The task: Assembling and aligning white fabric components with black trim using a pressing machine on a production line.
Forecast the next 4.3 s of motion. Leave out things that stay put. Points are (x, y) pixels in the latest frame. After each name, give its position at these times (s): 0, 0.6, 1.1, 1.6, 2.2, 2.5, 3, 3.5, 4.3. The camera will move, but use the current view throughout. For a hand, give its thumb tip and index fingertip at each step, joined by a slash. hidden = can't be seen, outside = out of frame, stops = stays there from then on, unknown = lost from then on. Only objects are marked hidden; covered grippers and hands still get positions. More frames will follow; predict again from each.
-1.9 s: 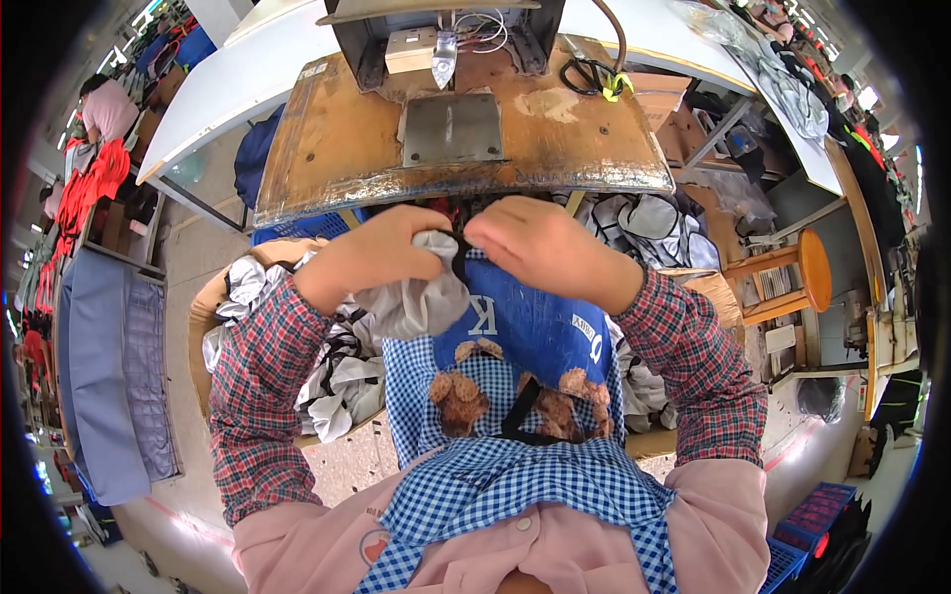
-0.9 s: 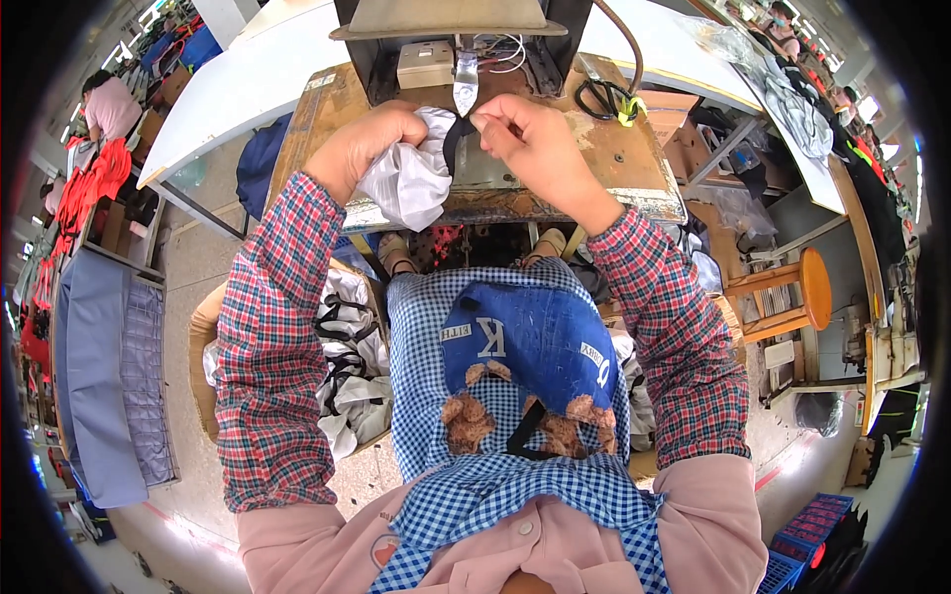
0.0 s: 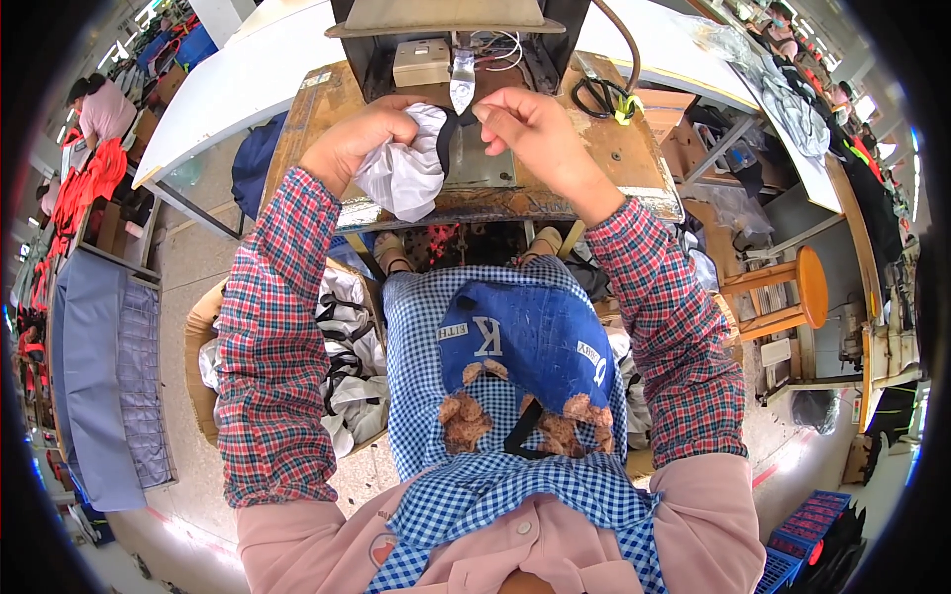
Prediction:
white fabric piece with black trim: (406, 166) (422, 249) (439, 296) (429, 302) (427, 196) (432, 187) (440, 181) stops
left hand: (406, 144)/(446, 115) (423, 215)/(457, 194) (448, 266)/(450, 220) (440, 242)/(442, 242) (430, 144)/(440, 142) (435, 130)/(445, 129) (435, 129)/(449, 124) stops
right hand: (477, 113)/(473, 118) (462, 175)/(446, 189) (456, 233)/(452, 247) (480, 222)/(479, 236) (473, 130)/(466, 149) (478, 117)/(470, 131) (478, 111)/(470, 126) (478, 109)/(468, 121) (484, 105)/(475, 117)

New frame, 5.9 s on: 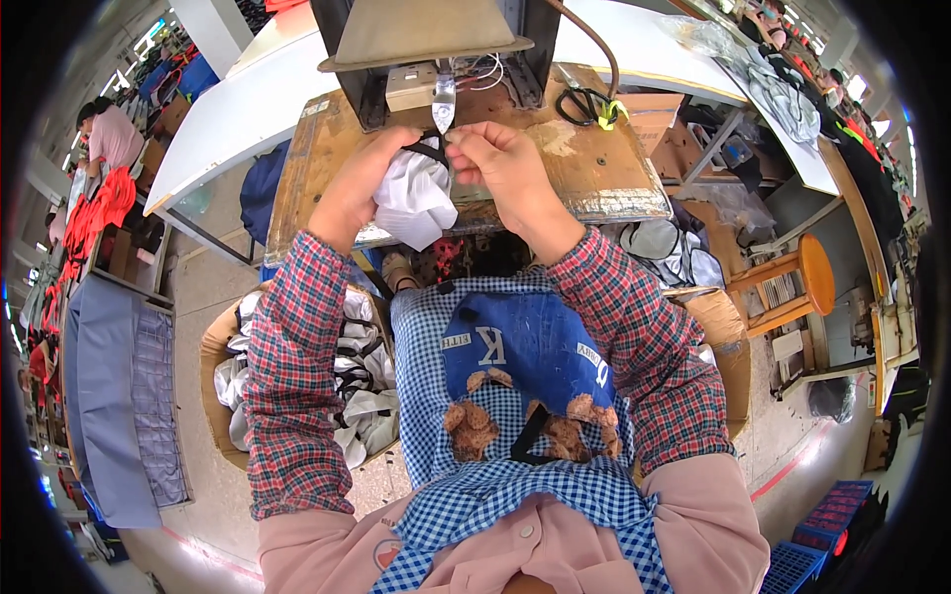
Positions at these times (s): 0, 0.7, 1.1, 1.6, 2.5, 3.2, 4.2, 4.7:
white fabric piece with black trim: (415, 195) (726, 331) hidden hidden hidden hidden hidden hidden
white fabric piece with black trim: hidden hidden hidden hidden hidden hidden (266, 314) (298, 320)
left hand: (410, 132)/(424, 134) (627, 341)/(647, 290) (463, 285)/(458, 274) (452, 303)/(449, 289) (455, 301)/(454, 291) (411, 301)/(414, 297) (255, 313)/(246, 328) (271, 307)/(269, 304)
right hand: (459, 136)/(451, 141) (574, 310)/(557, 312) (543, 282)/(543, 278) (520, 280)/(514, 286) (496, 274)/(501, 278) (539, 283)/(529, 290) (608, 341)/(595, 345) (539, 313)/(537, 295)

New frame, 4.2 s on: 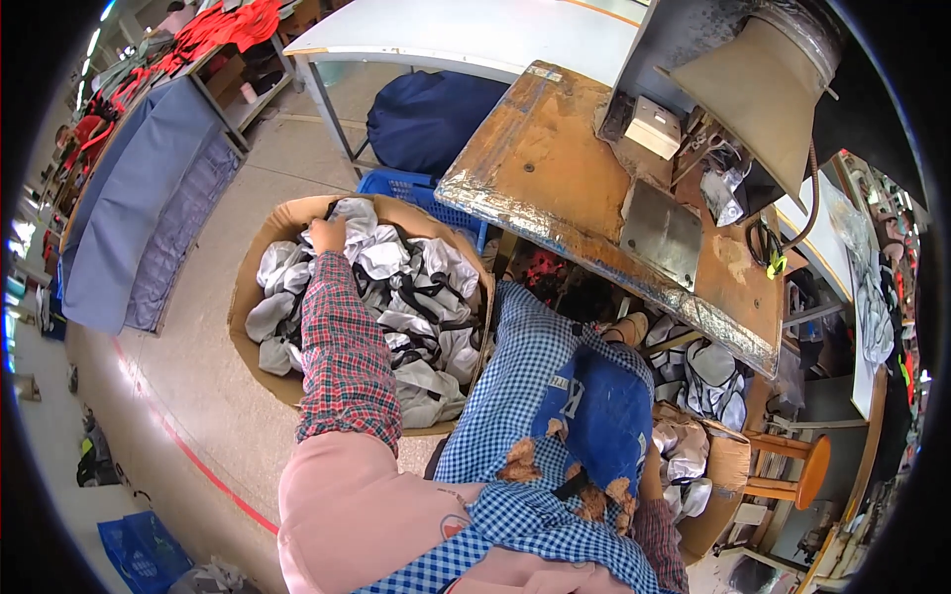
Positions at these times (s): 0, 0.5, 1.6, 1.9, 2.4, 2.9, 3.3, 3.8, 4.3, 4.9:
white fabric piece with black trim: (354, 223) (407, 260) (582, 445) (580, 447) (567, 455) (594, 348) (613, 262) (626, 227) stops
left hand: (344, 216)/(324, 223) (388, 231)/(384, 225) (604, 416)/(608, 410) (601, 415)/(599, 410) (594, 435)/(588, 412) (617, 317)/(628, 302) (656, 232)/(655, 233) (660, 213)/(651, 208) (662, 195)/(662, 208) (661, 200)/(673, 204)
right hand: (649, 437)/(635, 433) (649, 399)/(654, 383) (612, 416)/(599, 419) (631, 417)/(635, 389) (624, 433)/(621, 411) (674, 339)/(678, 336) (698, 266)/(696, 267) (709, 226)/(701, 226) stops

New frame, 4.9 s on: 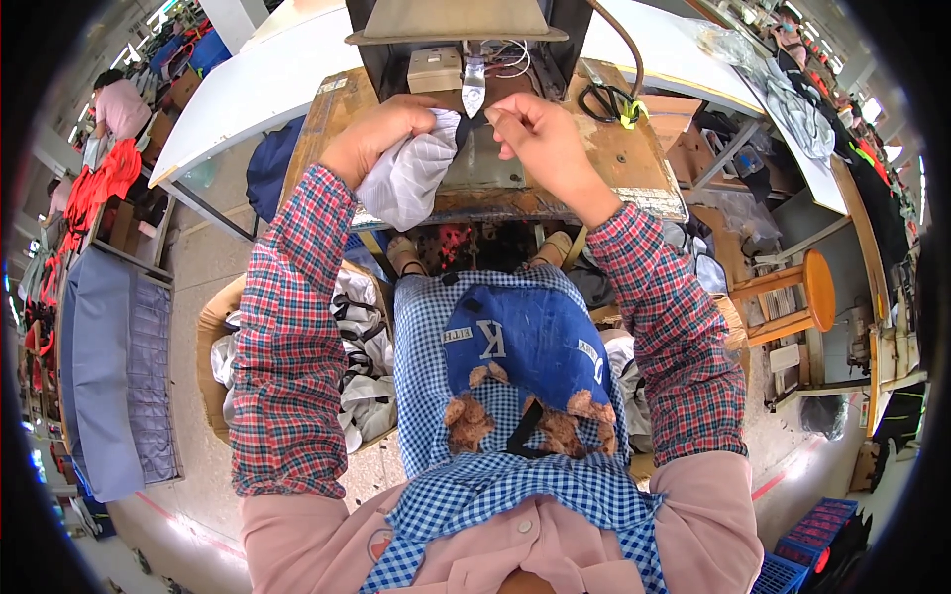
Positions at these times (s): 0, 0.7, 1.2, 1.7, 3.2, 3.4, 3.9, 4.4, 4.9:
white fabric piece with black trim: (410, 171) (415, 171) (424, 251) (442, 280) (437, 189) (440, 190) (445, 188) (444, 188) (426, 203)
left hand: (431, 130)/(457, 124) (429, 135)/(453, 119) (439, 206)/(465, 190) (463, 250)/(459, 199) (451, 128)/(458, 130) (450, 127)/(460, 131) (452, 127)/(461, 126) (451, 126)/(460, 126) (442, 136)/(451, 138)
right hand: (488, 116)/(487, 120) (492, 114)/(488, 121) (470, 179)/(455, 193) (462, 211)/(458, 228) (485, 119)/(477, 130) (484, 116)/(475, 126) (486, 112)/(474, 121) (489, 111)/(477, 120) (492, 153)/(485, 165)

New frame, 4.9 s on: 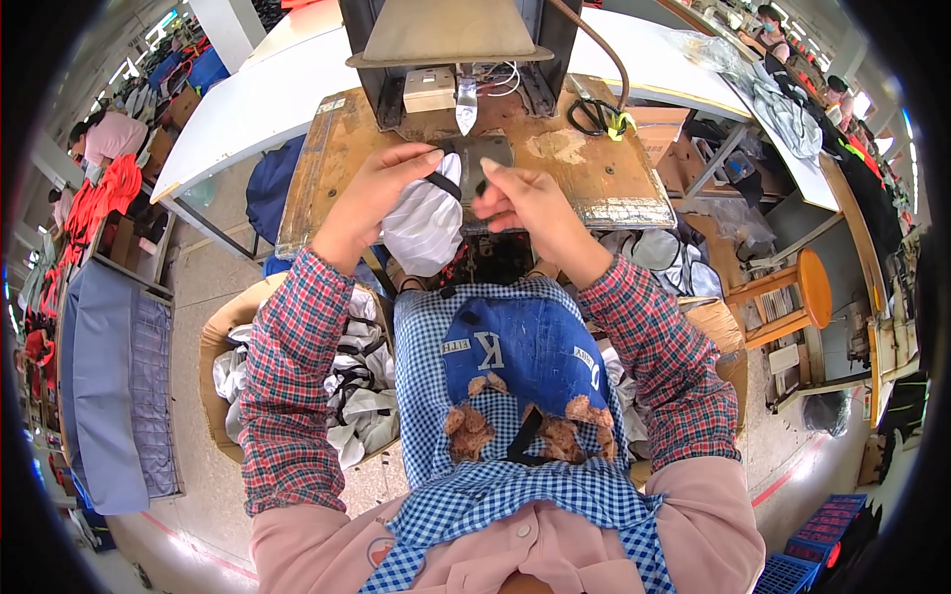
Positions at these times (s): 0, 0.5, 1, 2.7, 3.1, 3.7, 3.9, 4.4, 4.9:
right hand: (485, 169)/(479, 181) (479, 157)/(471, 161) (478, 137)/(471, 140) (643, 383)/(655, 361) (632, 401)/(650, 388) (672, 375)/(687, 367) (664, 350)/(675, 336) (481, 325)/(472, 319) (490, 260)/(486, 251)

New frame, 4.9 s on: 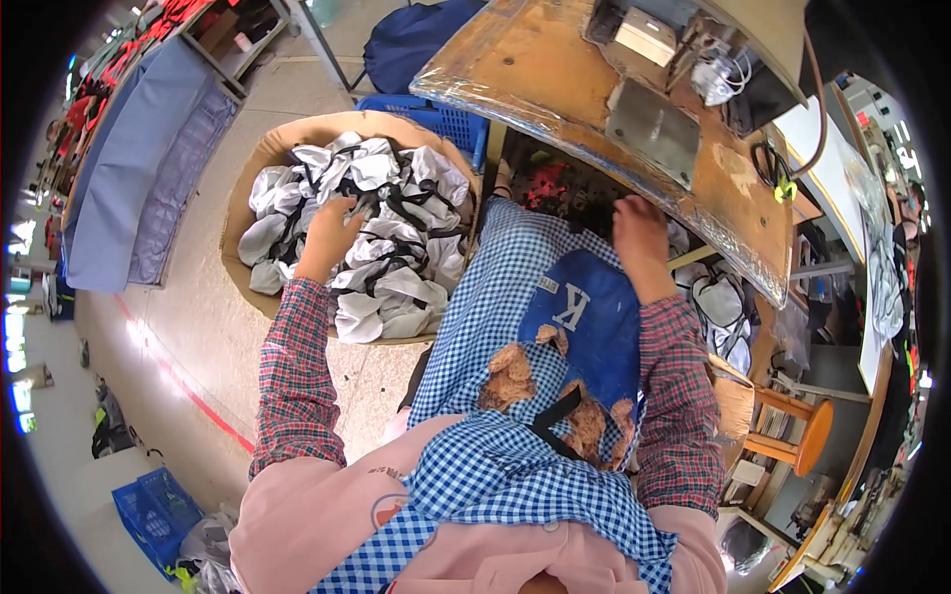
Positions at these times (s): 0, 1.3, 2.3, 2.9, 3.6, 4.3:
white fabric piece with black trim: hidden (336, 169) (629, 309) (584, 325) (539, 345) (575, 251)
left hand: (361, 217)/(353, 204) (334, 201)/(333, 182) (592, 290)/(589, 290) (599, 283)/(604, 275) (578, 328)/(587, 318) (588, 216)/(601, 216)
right hand: (613, 222)/(612, 211) (612, 262)/(613, 250) (610, 313)/(609, 272) (625, 305)/(622, 288) (621, 334)/(616, 291) (669, 257)/(672, 250)

